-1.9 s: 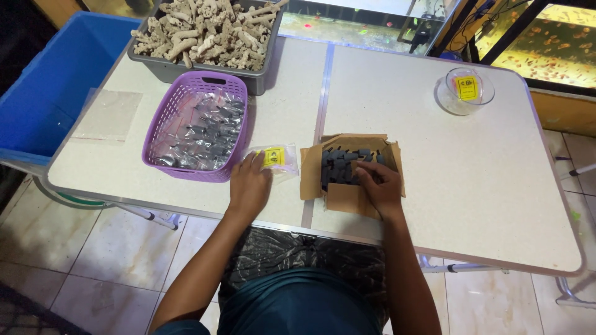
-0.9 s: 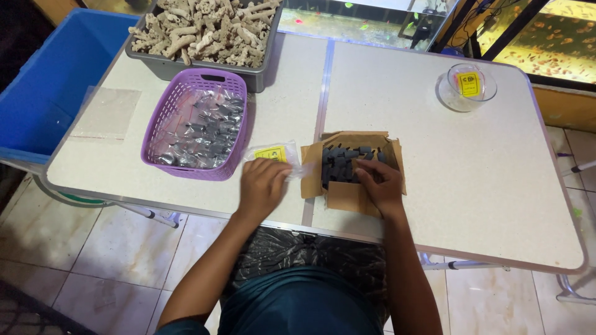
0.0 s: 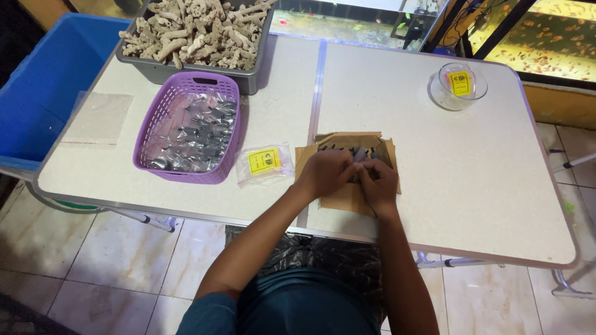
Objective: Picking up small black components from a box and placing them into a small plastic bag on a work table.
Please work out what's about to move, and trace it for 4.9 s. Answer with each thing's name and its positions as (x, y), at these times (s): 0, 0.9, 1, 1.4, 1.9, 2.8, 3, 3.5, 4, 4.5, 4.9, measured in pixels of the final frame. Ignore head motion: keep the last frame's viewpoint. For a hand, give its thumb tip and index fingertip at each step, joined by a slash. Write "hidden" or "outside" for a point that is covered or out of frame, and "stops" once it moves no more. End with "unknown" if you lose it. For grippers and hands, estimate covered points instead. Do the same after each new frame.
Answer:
small clear zip bag: (358, 159) (359, 158) (358, 159) (358, 159) (358, 163) (353, 168) (353, 169) (351, 170) (346, 166) (353, 166) (352, 167)
left hand: (357, 166)/(346, 169) (349, 164)/(350, 166) (349, 166)/(349, 167) (356, 168)/(348, 172) (353, 170)/(342, 175) (356, 181)/(364, 151) (357, 182)/(364, 153) (357, 182)/(360, 155) (360, 178)/(355, 149) (362, 182)/(356, 154) (361, 180)/(354, 156)
right hand: (358, 164)/(357, 166) (350, 167)/(352, 167) (349, 167)/(351, 166) (351, 170)/(353, 168) (352, 170)/(355, 170) (362, 166)/(368, 163) (363, 166)/(369, 164) (362, 170)/(359, 161) (365, 174)/(363, 167) (362, 182)/(363, 176) (362, 166)/(364, 156)

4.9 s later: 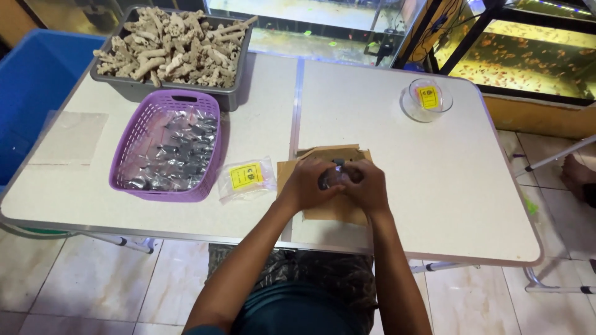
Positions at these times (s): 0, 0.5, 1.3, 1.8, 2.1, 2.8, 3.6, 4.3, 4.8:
left hand: (343, 190)/(335, 167) (340, 187)/(337, 171) (341, 185)/(333, 172) (340, 181)/(329, 168) (341, 188)/(330, 171) (340, 190)/(335, 170) (343, 191)/(340, 172) (337, 186)/(335, 176) (339, 189)/(337, 179)
right hand: (344, 176)/(345, 167) (339, 178)/(344, 173) (345, 176)/(346, 168) (323, 193)/(331, 180) (328, 183)/(332, 177) (342, 178)/(345, 170) (346, 175)/(349, 169) (336, 179)/(340, 171) (331, 178)/(336, 173)

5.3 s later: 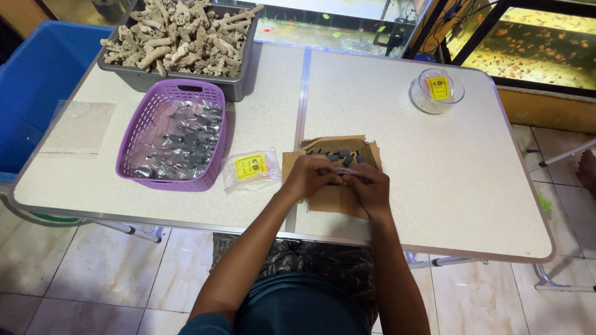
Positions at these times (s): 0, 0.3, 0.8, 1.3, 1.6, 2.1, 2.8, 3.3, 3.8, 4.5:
left hand: (341, 180)/(341, 174) (339, 178)/(341, 172) (339, 174)/(341, 169) (339, 174)/(343, 168) (338, 175)/(345, 168) (333, 172)/(344, 167) (337, 173)/(341, 170) (340, 176)/(344, 171) (338, 174)/(341, 175) (336, 163)/(337, 160)
right hand: (341, 175)/(347, 170) (343, 175)/(349, 172) (344, 174)/(347, 169) (344, 173)/(345, 168) (343, 176)/(344, 168) (348, 172)/(348, 166) (346, 172)/(347, 166) (348, 170)/(349, 170) (341, 173)/(343, 169) (328, 180)/(335, 171)

